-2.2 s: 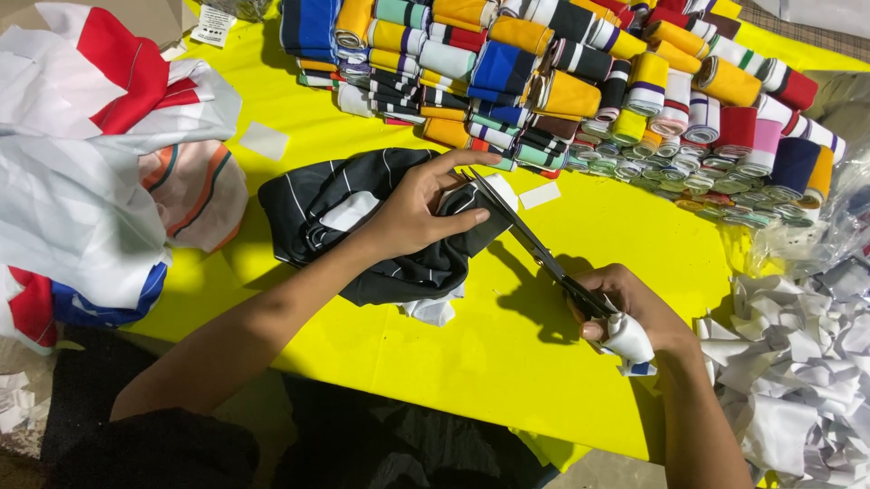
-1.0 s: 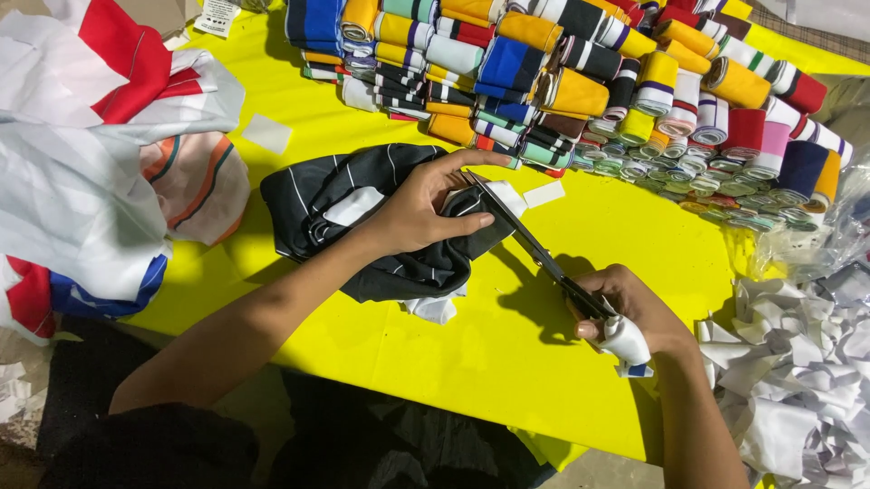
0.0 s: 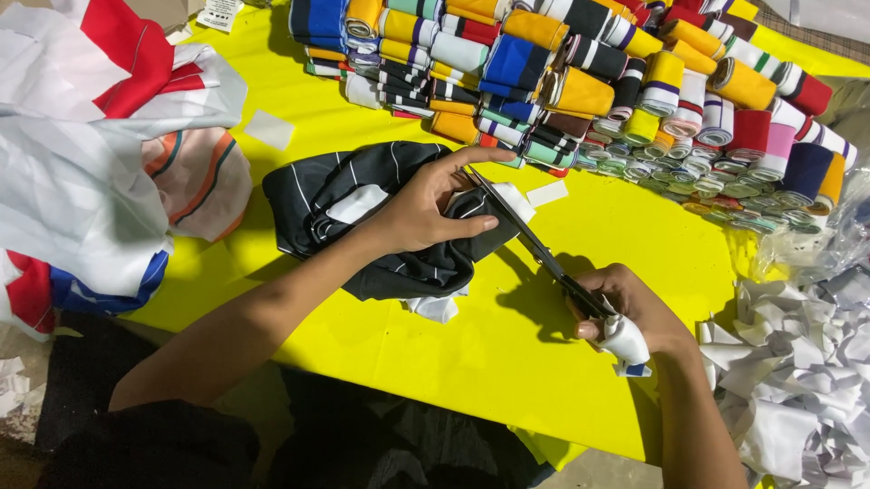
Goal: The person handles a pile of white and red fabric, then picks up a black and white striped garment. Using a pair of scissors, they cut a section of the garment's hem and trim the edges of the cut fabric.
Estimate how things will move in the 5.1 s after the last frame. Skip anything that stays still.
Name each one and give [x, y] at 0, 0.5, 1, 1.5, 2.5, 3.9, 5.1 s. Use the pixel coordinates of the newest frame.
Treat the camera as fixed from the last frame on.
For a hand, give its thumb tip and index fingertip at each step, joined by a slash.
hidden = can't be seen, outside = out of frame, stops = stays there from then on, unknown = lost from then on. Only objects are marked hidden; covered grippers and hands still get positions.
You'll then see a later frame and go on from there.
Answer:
black scissors with cloth-wrapped handle: [551, 262] [549, 263] [550, 262] [549, 264] [544, 264] [546, 266] [560, 232]
left hand: [494, 224]/[511, 151] [491, 222]/[507, 152] [492, 226]/[508, 154] [492, 226]/[508, 158] [493, 233]/[515, 178] [495, 234]/[516, 181] [483, 193]/[483, 152]
right hand: [574, 329]/[580, 330] [573, 328]/[581, 330] [572, 326]/[580, 330] [571, 330]/[580, 333] [570, 334]/[578, 334] [578, 326]/[586, 328] [587, 291]/[599, 256]

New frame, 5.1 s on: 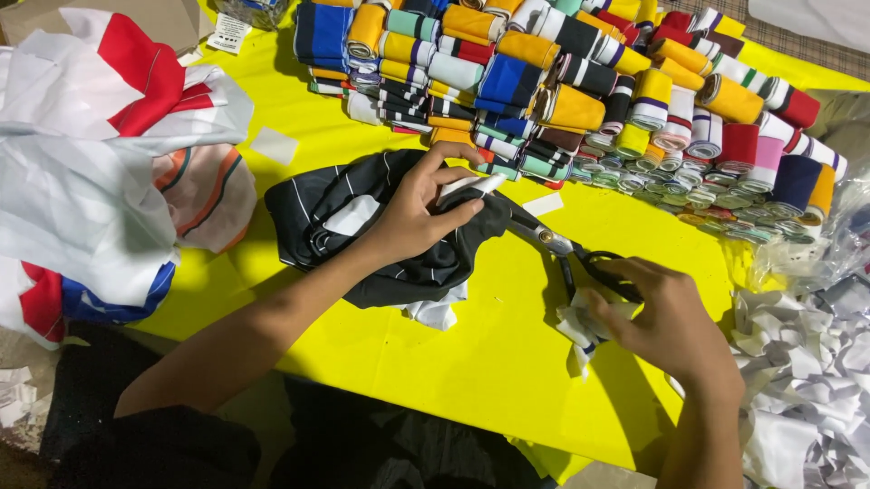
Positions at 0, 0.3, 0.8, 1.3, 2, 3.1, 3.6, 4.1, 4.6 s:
black and white striped garment: [372, 228] [375, 229] [378, 230] [378, 228] [383, 229] [384, 231] [392, 226] [400, 225] [409, 227]
left hand: [481, 205]/[480, 166] [482, 220]/[493, 206] [500, 246]/[516, 200] [499, 249]/[515, 201] [495, 278]/[500, 229] [497, 271]/[515, 210] [463, 209]/[487, 187] [484, 283]/[494, 251] [483, 276]/[517, 203]
right hand: [584, 300]/[596, 265] [560, 272]/[568, 257] [513, 244]/[510, 240] [511, 250]/[502, 249] [508, 258]/[491, 272] [551, 235]/[539, 235] [506, 259]/[513, 228] [570, 234]/[560, 219] [537, 255]/[537, 231]

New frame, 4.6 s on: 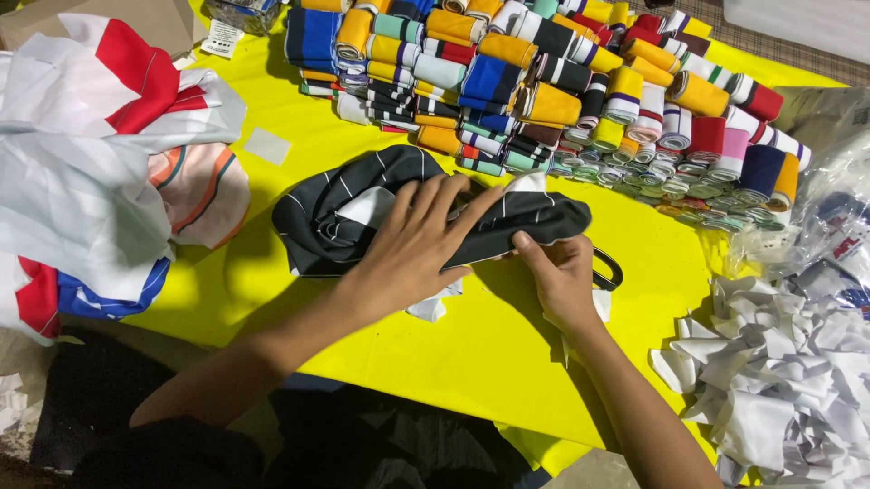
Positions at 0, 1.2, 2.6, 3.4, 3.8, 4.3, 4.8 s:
black and white striped garment: [394, 217] [426, 196] [414, 173] [431, 165] [424, 161] [418, 153] [416, 156]
black scissors with cloth-wrapped handle: [598, 265] [598, 265] [598, 265] [598, 265] [538, 232] [588, 260] [498, 227]
left hand: [466, 263]/[496, 190] [428, 282]/[437, 321] [474, 206]/[488, 196] [488, 216]/[498, 198] [480, 214]/[487, 179] [467, 201]/[480, 166] [487, 225]/[490, 204]
right hand: [519, 243]/[519, 221] [469, 298]/[467, 254] [505, 233]/[503, 248] [526, 229]/[527, 230] [538, 250]/[550, 225] [584, 294]/[600, 264] [480, 256]/[500, 233]

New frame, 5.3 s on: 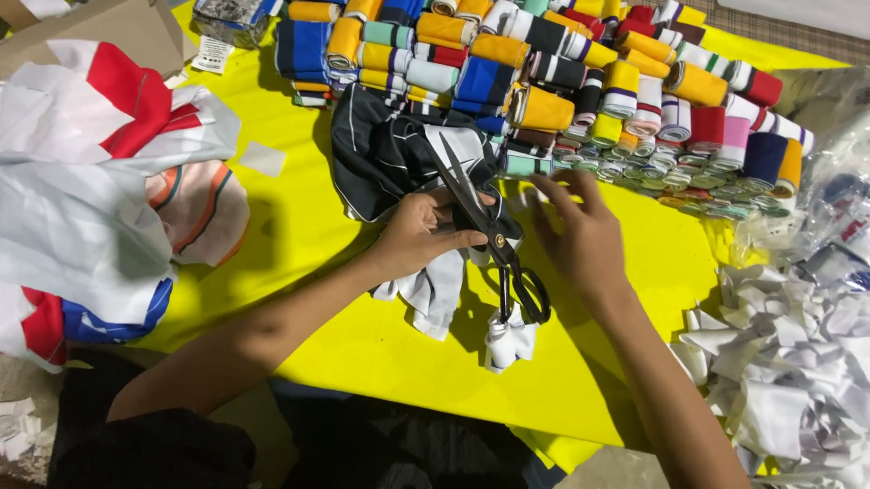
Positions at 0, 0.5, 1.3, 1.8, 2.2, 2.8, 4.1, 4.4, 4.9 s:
black scissors with cloth-wrapped handle: [499, 242] [498, 241] [497, 241] [498, 241] [497, 244] [499, 262] [518, 281] stops
left hand: [488, 240]/[489, 206] [486, 239]/[488, 206] [489, 234]/[487, 214] [489, 235]/[489, 211] [486, 246]/[484, 215] [480, 250]/[476, 199] [441, 197]/[430, 131] [435, 188]/[433, 138] [450, 196]/[452, 155]
right hand: [534, 198]/[534, 178] [524, 176]/[519, 157] [531, 140]/[517, 121] [526, 126]/[527, 111] [525, 251]/[535, 250] [513, 342]/[505, 312] [581, 349]/[555, 353] [574, 350]/[544, 356] [547, 364]/[523, 359]

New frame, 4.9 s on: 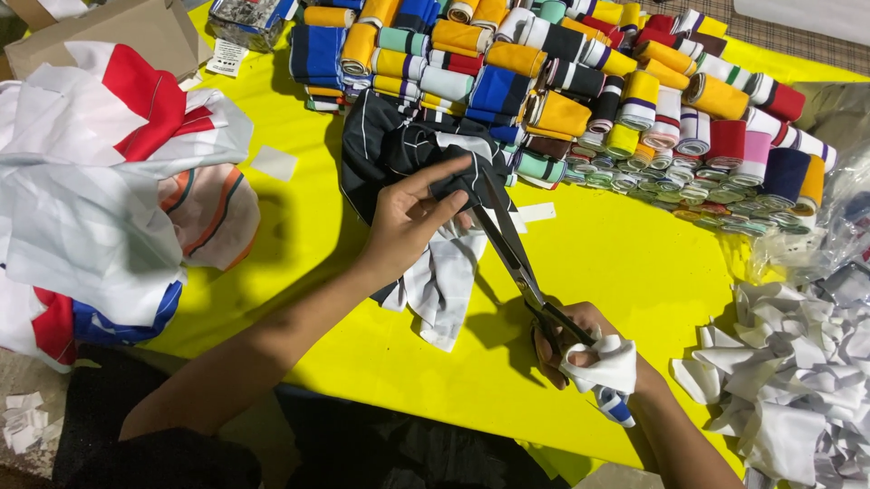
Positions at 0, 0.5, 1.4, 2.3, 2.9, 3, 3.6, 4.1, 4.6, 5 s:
black scissors with cloth-wrapped handle: [527, 285] [522, 286] [516, 276] [514, 271] [517, 275] [516, 274] [513, 275] [517, 275] [519, 255] [517, 263]
left hand: [466, 200]/[469, 158] [468, 208]/[454, 135] [474, 218]/[454, 140] [480, 227]/[461, 138] [482, 226]/[463, 139] [481, 226]/[462, 138] [478, 227]/[459, 139] [481, 232]/[462, 141] [488, 207]/[465, 119] [487, 216]/[469, 124]
right hand: [562, 375]/[536, 368] [549, 359]/[529, 364] [520, 350]/[527, 359] [528, 357]/[522, 356] [532, 356]/[524, 358] [530, 354]/[525, 357] [534, 350]/[526, 348] [540, 362]/[528, 362] [523, 324]/[523, 336] [526, 330]/[519, 339]

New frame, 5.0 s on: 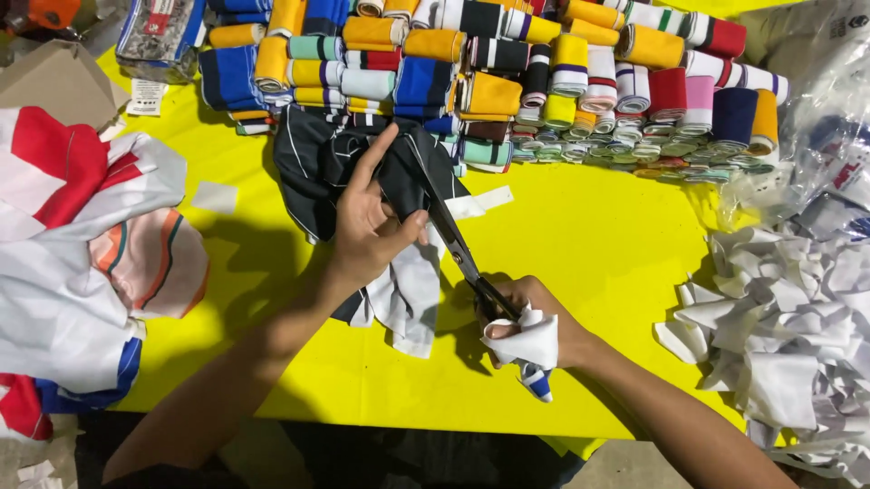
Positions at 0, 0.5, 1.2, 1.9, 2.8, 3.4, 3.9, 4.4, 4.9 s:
left hand: [427, 220]/[389, 129] [426, 218]/[387, 124] [428, 223]/[386, 124] [431, 220]/[384, 121] [434, 230]/[386, 125] [431, 233]/[388, 129] [416, 206]/[378, 135] [427, 206]/[391, 136] [430, 213]/[383, 135]
right hand: [479, 334]/[482, 340] [500, 336]/[495, 343] [515, 347]/[506, 346] [504, 336]/[510, 346] [502, 348]/[500, 345] [506, 358]/[498, 347] [497, 340]/[502, 339] [505, 351]/[496, 345] [508, 351]/[494, 344]

